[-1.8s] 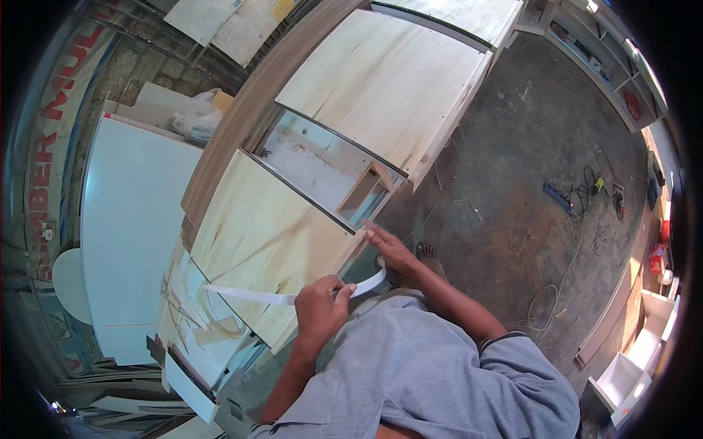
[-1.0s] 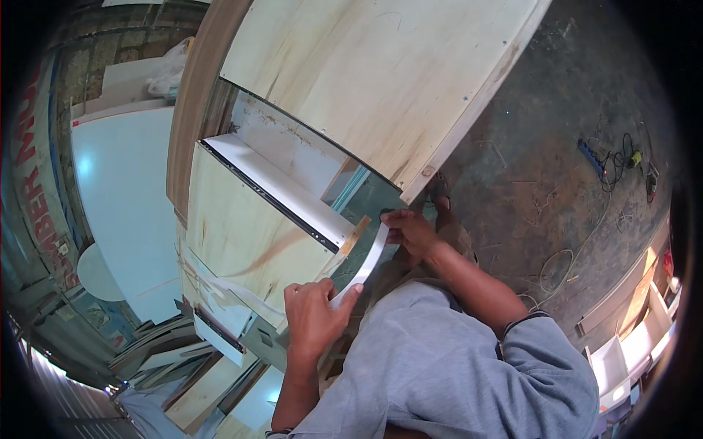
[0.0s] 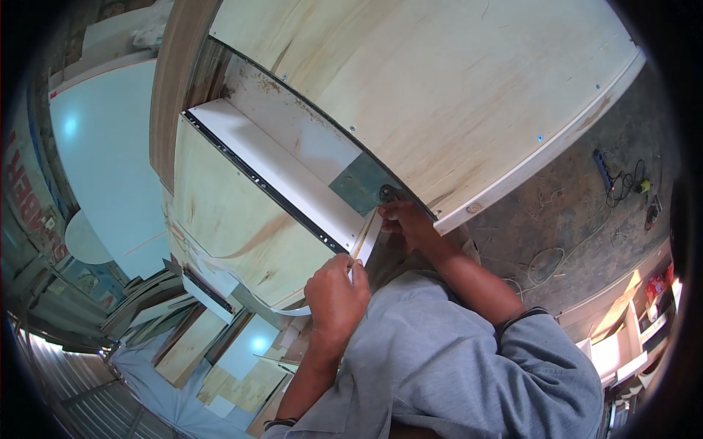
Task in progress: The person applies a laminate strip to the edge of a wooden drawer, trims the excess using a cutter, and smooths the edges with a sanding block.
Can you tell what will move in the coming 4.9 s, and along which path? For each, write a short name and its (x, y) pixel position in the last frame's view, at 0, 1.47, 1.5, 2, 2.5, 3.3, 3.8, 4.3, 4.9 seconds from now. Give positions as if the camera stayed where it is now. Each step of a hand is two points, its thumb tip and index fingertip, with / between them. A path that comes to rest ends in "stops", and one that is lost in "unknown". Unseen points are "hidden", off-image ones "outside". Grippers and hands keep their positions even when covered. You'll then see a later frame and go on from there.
left hand: (359, 264)/(352, 268) (355, 267)/(349, 267) (356, 267)/(349, 268) (355, 266)/(349, 269) (355, 266)/(349, 268) (355, 268)/(350, 262) (354, 266)/(351, 263) (354, 264)/(348, 260) (360, 291)/(353, 286)
right hand: (384, 210)/(380, 209) (386, 208)/(382, 209) (385, 209)/(382, 209) (384, 236)/(370, 225) (381, 234)/(367, 225) (377, 253)/(361, 234) (380, 208)/(378, 208) (381, 207)/(380, 199) (373, 255)/(359, 244)

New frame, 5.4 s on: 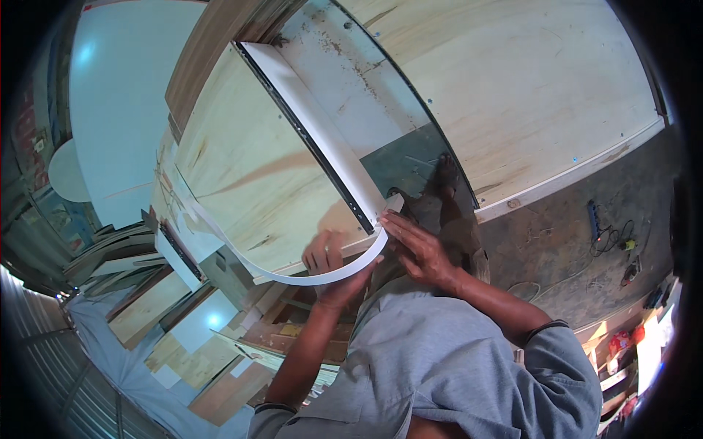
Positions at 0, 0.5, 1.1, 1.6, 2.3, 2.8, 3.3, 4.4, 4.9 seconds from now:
white laminate edge strip: (283, 279) (291, 269) (289, 274) (274, 303) (283, 296) (282, 279) (277, 284) (281, 285) (283, 297)
left hand: (374, 258)/(340, 230) (358, 241)/(321, 198) (311, 171)/(274, 152) (334, 290)/(333, 256) (371, 306)/(361, 273) (378, 265)/(340, 211) (367, 248)/(342, 210) (286, 186)/(261, 167) (284, 188)/(264, 167)
right hand: (397, 248)/(383, 220) (409, 244)/(394, 218) (403, 254)/(387, 226) (404, 252)/(388, 224) (396, 221)/(380, 230) (397, 233)/(396, 234) (396, 247)/(385, 229) (407, 200)/(397, 196) (407, 193)/(398, 199)

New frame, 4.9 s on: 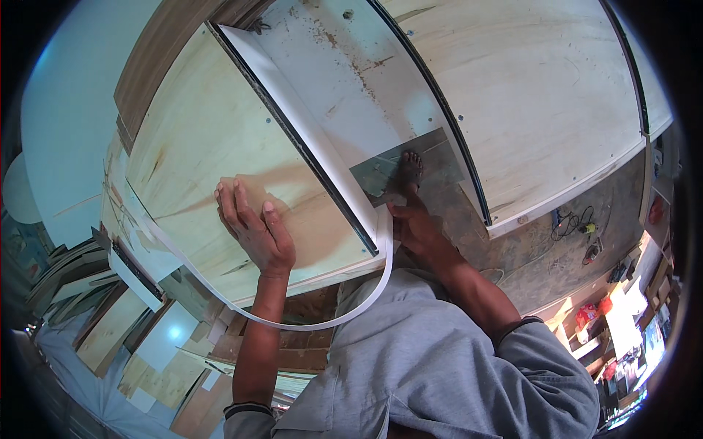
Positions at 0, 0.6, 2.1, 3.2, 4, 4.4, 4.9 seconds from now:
white laminate edge strip: (269, 324) (268, 318) (266, 328) (276, 224) (278, 161) (278, 154) (286, 150)
left hand: (265, 206)/(240, 182) (266, 205)/(239, 182) (265, 207)/(239, 185) (275, 191)/(239, 172) (241, 256)/(231, 246) (225, 269)/(231, 269) (203, 236)/(221, 224)
right hand: (392, 201)/(381, 206) (389, 216)/(388, 207) (391, 210)/(386, 201) (396, 180)/(388, 180) (433, 185)/(430, 175) (422, 237)/(422, 190) (421, 239)/(432, 196)

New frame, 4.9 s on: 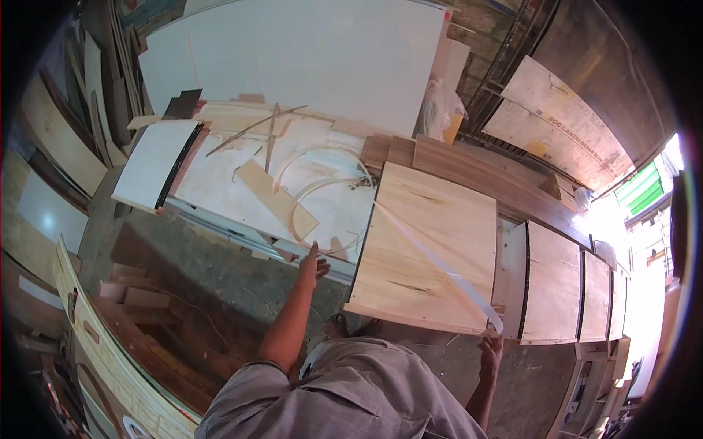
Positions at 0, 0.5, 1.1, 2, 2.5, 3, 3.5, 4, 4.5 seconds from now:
white laminate edge strip: (445, 269) (440, 270) (513, 183) (500, 338) (517, 214) (415, 121) (387, 113) (376, 108) (358, 109)
wooden drawer with black slides: (431, 248) (432, 249) (473, 235) (531, 244) (436, 127) (310, 97) (300, 85) (260, 76) (264, 84)
tan rectangular laminate offcut: (276, 199) (276, 199) (276, 199) (276, 199) (276, 199) (276, 199) (276, 199) (271, 210) (267, 222)
left hand: (318, 244)/(322, 255) (355, 265)/(366, 268) (477, 209)/(451, 224) (574, 251)/(559, 238) outside/(382, 4) outside/(273, 7) outside outside (212, 4)/(223, 6)
right hand: (483, 346)/(495, 329) (488, 326)/(487, 324) (504, 325)/(501, 322) (454, 338)/(448, 330) (394, 248)/(392, 241) (337, 201)/(330, 196) (346, 227)/(350, 238) (329, 163)/(329, 168) (294, 234)/(299, 214)

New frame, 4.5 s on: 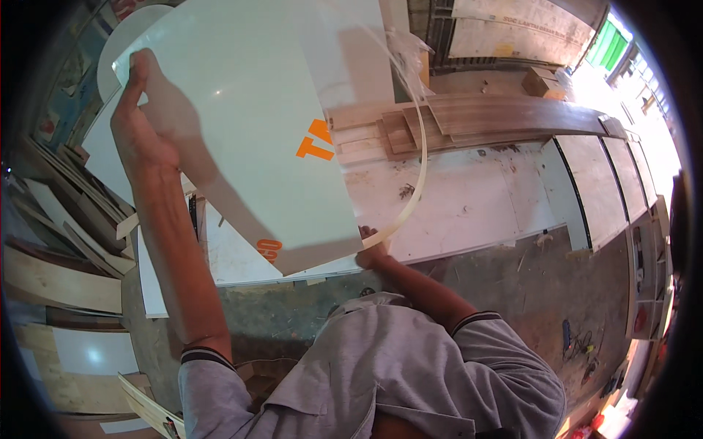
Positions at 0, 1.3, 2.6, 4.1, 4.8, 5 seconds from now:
white laminate edge strip: (420, 115) (397, 84) (379, 82) (426, 163) stops
wooden drawer with black slides: (253, 126) (331, 168) (305, 172) (336, 162) stops
tan rectangular laminate offcut: (335, 266) (416, 233) (382, 250) (379, 234) stops
left hand: (137, 60)/(150, 58) (279, 225)/(268, 200) (220, 229)/(219, 190) (417, 276)/(404, 283) (401, 326)/(384, 321) (397, 332)/(384, 326)
right hand: (357, 256)/(350, 235) (410, 245)/(410, 229) (398, 257)/(389, 241) (468, 328)/(458, 332) (380, 416)/(373, 412) (369, 435)/(369, 434)

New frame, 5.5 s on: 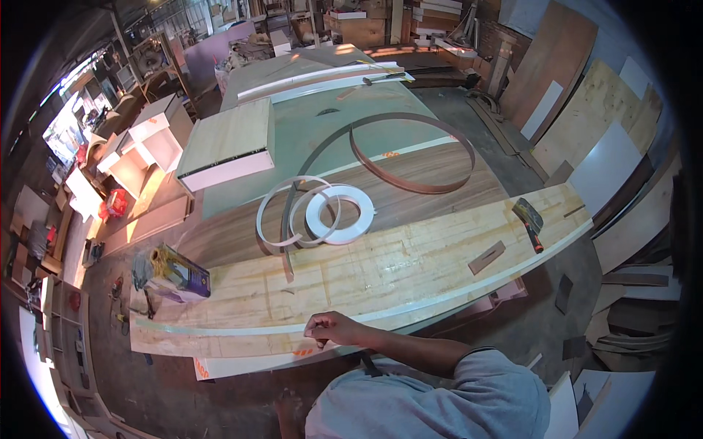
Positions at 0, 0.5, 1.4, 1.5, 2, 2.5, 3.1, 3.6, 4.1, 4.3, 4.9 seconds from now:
orange and black cutter: (533, 237) (533, 237) (533, 237) (533, 237) (528, 237) (451, 275) outside outside outside outside outside
left hand: (284, 390)/(292, 391) (294, 407)/(297, 410) (305, 425)/(305, 426) (314, 423)/(313, 425) (362, 398)/(355, 400) (380, 413)/(382, 415) outside unknown

